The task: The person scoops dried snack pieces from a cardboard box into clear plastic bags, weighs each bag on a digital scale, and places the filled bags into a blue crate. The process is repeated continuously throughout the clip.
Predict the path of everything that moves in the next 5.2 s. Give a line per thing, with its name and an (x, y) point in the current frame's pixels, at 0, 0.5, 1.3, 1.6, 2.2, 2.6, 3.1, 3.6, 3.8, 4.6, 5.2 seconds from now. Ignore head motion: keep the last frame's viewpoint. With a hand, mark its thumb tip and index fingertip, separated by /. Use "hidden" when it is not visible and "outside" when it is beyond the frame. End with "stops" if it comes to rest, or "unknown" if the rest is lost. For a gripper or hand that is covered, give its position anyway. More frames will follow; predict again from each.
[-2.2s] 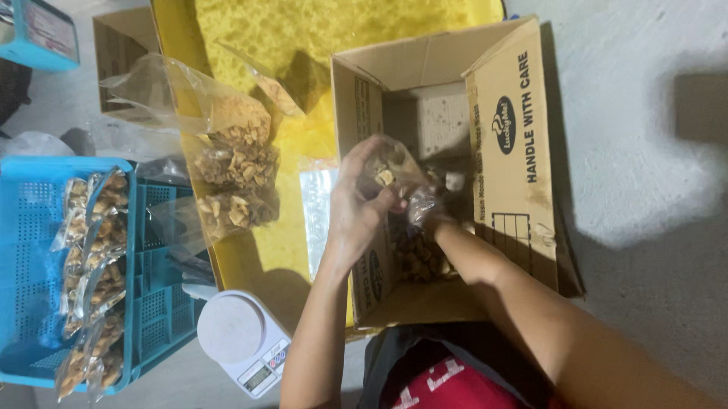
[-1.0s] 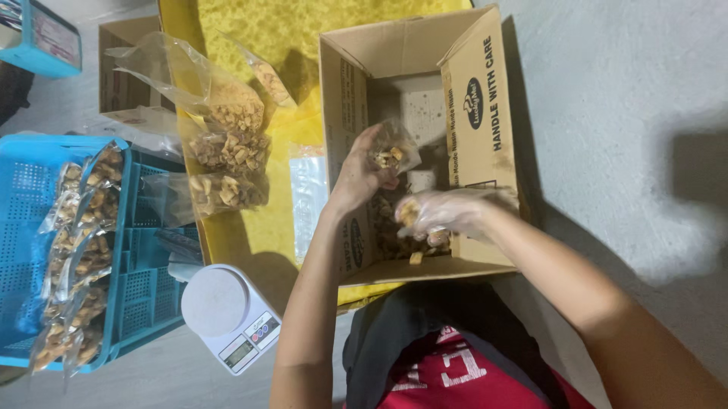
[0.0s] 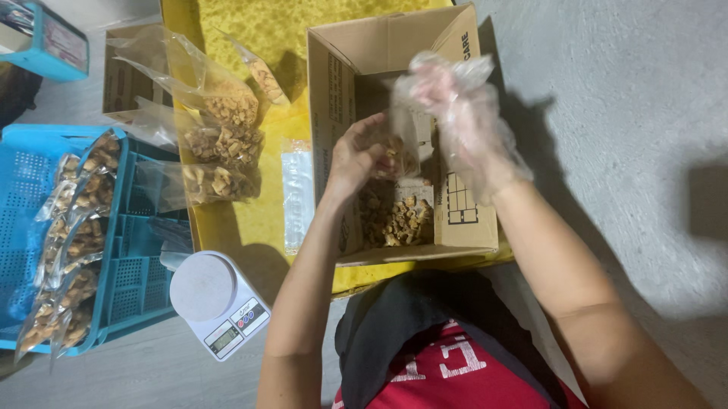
clear plastic snack bag: (392, 153) (277, 186) (201, 282) (218, 282) (224, 280) (224, 280) (226, 280) (224, 281) (222, 278) (218, 279) (211, 169)
left hand: (382, 152)/(380, 116) (207, 206)/(224, 145) (136, 362)/(127, 364) (180, 366)/(160, 367) (183, 391)/(182, 393) (189, 381)/(191, 373) (213, 327)/(201, 316) (195, 369)/(188, 360) (184, 385)/(178, 379) (183, 344)/(176, 335) (189, 170)/(186, 156)
right hand: (437, 87)/(420, 97) (400, 168)/(403, 169) (195, 242)/(193, 267) (202, 244)/(212, 251) (237, 209)/(241, 210) (238, 215)/(242, 213) (226, 246)/(225, 244) (246, 223)/(247, 221) (247, 215)/(249, 212) (237, 238)/(237, 240) (306, 140)/(304, 121)

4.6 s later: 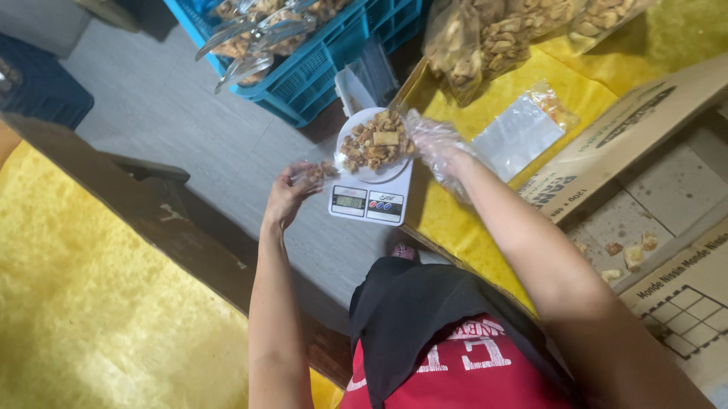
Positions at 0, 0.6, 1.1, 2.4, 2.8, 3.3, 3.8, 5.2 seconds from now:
clear plastic snack bag: (366, 148) (486, 66) (487, 57) (475, 72) stops
clear plastic snack bag: hidden hidden hidden (477, 153) (471, 157) (473, 171) (538, 186) (709, 198)
left hand: (313, 176)/(310, 162) (485, 48)/(499, 33) (478, 12)/outside (426, 193)/(433, 190) (434, 188)/(425, 195) (427, 196)/(426, 197) (543, 191)/(529, 180) (619, 231)/(625, 220)
right hand: (413, 132)/(409, 133) (651, 139)/(657, 115) outside (599, 234)/(592, 222) (573, 234)/(570, 224) (558, 241)/(553, 234) (537, 218)/(554, 173) outside

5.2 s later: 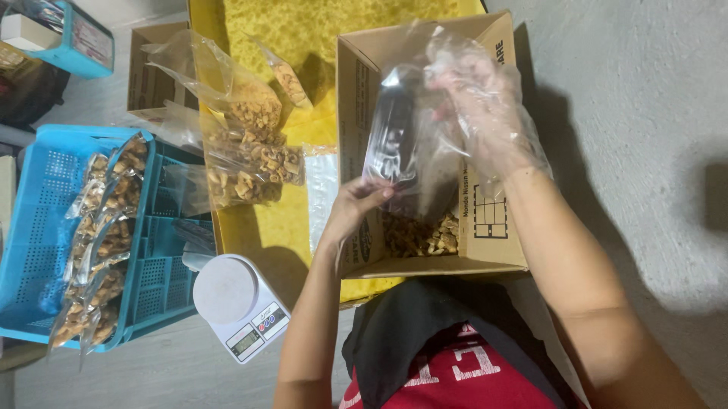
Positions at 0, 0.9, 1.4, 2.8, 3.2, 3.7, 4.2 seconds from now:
clear plastic snack bag: (398, 136) (405, 199) (357, 93) (376, 90) (382, 94) (379, 94) (384, 112)
left hand: (390, 192)/(391, 179) (394, 198)/(404, 176) (351, 108)/(335, 76) (370, 100)/(360, 65) (373, 102)/(365, 67) (373, 101)/(363, 63) (382, 109)/(384, 93)
right hand: (439, 82)/(439, 66) (418, 176)/(414, 179) (398, 107)/(399, 101) (411, 136)/(410, 112) (424, 169)/(423, 140) (413, 227)/(400, 196) (420, 251)/(394, 218)

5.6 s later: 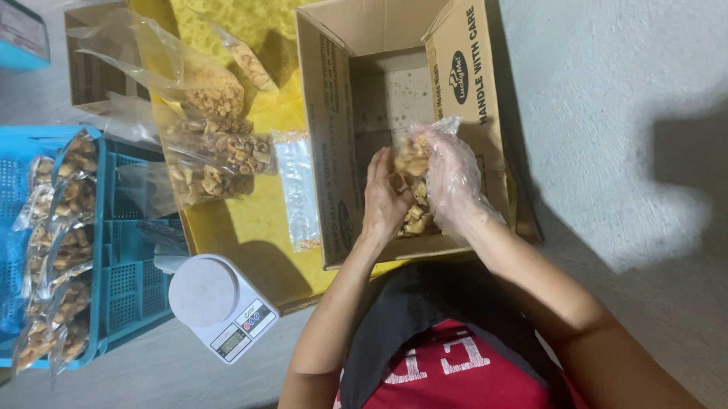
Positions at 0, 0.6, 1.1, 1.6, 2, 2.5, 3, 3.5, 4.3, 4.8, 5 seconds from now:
clear plastic snack bag: (404, 168) (367, 158) (356, 124) (354, 125) (362, 131) (389, 148) (381, 139) (360, 121) (351, 103) (353, 101) (357, 108)
left hand: (409, 188)/(385, 147) (368, 169)/(351, 126) (355, 147)/(339, 91) (348, 149)/(336, 93) (360, 156)/(345, 102) (401, 171)/(379, 121) (363, 116)/(351, 69) (334, 139)/(350, 83) (329, 116)/(332, 65) (329, 115)/(332, 63) (330, 124)/(331, 69)
right hand: (432, 134)/(422, 128) (423, 98)/(419, 93) (334, 164)/(323, 165) (346, 173)/(332, 171) (395, 219)/(390, 213) (410, 106)/(395, 97) (428, 43)/(423, 35) (401, 127)/(399, 124) (383, 164)/(378, 158) (373, 173)/(367, 166) (359, 173)/(353, 165)

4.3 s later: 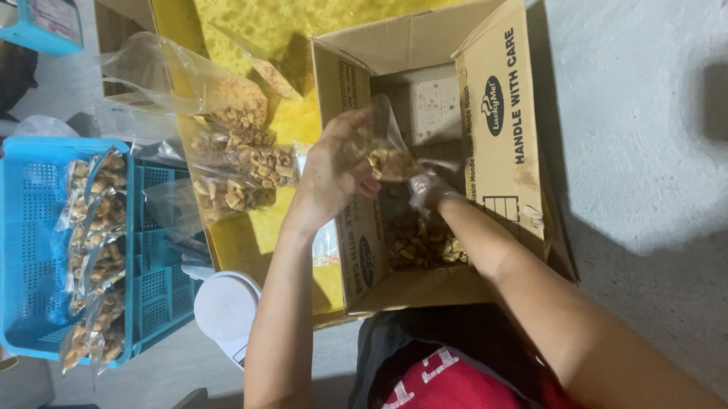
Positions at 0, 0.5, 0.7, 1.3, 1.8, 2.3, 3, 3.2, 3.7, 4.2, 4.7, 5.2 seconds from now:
clear plastic snack bag: (384, 153) (387, 150) (390, 157) (394, 164) (401, 173) (249, 258) (233, 303) stops
left hand: (363, 171)/(368, 118) (363, 168)/(367, 114) (363, 176)/(366, 119) (390, 184)/(391, 124) (390, 187)/(395, 124) (125, 365)/(121, 350) (210, 379)/(183, 376) (207, 382)/(196, 372) (210, 406)/(207, 405) (211, 378)/(217, 359) (234, 331)/(224, 321) (212, 370)/(210, 362)
right hand: (407, 187)/(402, 180) (396, 196)/(390, 187) (382, 195)/(376, 186) (428, 229)/(406, 219) (462, 110)/(450, 85) (283, 208)/(277, 211) (200, 259)/(231, 261) (204, 240)/(234, 251) (234, 228)/(245, 232) (240, 256)/(247, 254) (237, 261)/(242, 261) (229, 247)/(249, 250)

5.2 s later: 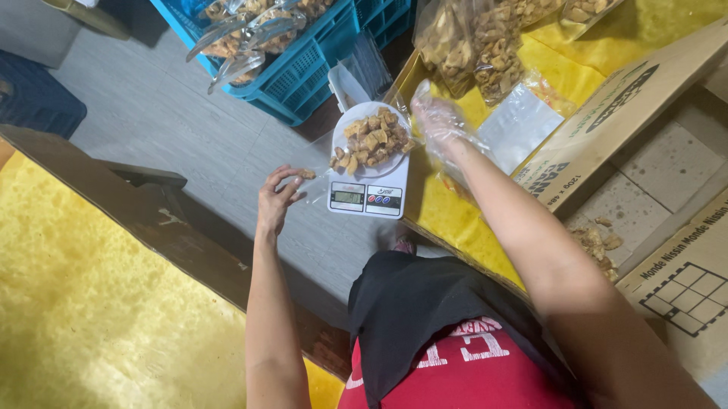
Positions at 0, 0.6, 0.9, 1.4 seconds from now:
left hand: (299, 179)/(299, 171) (288, 190)/(288, 183) (300, 181)/(299, 173) (311, 159)/(310, 152)
right hand: (415, 101)/(418, 120) (433, 96)/(432, 100) (434, 96)/(433, 103) (410, 120)/(411, 129)

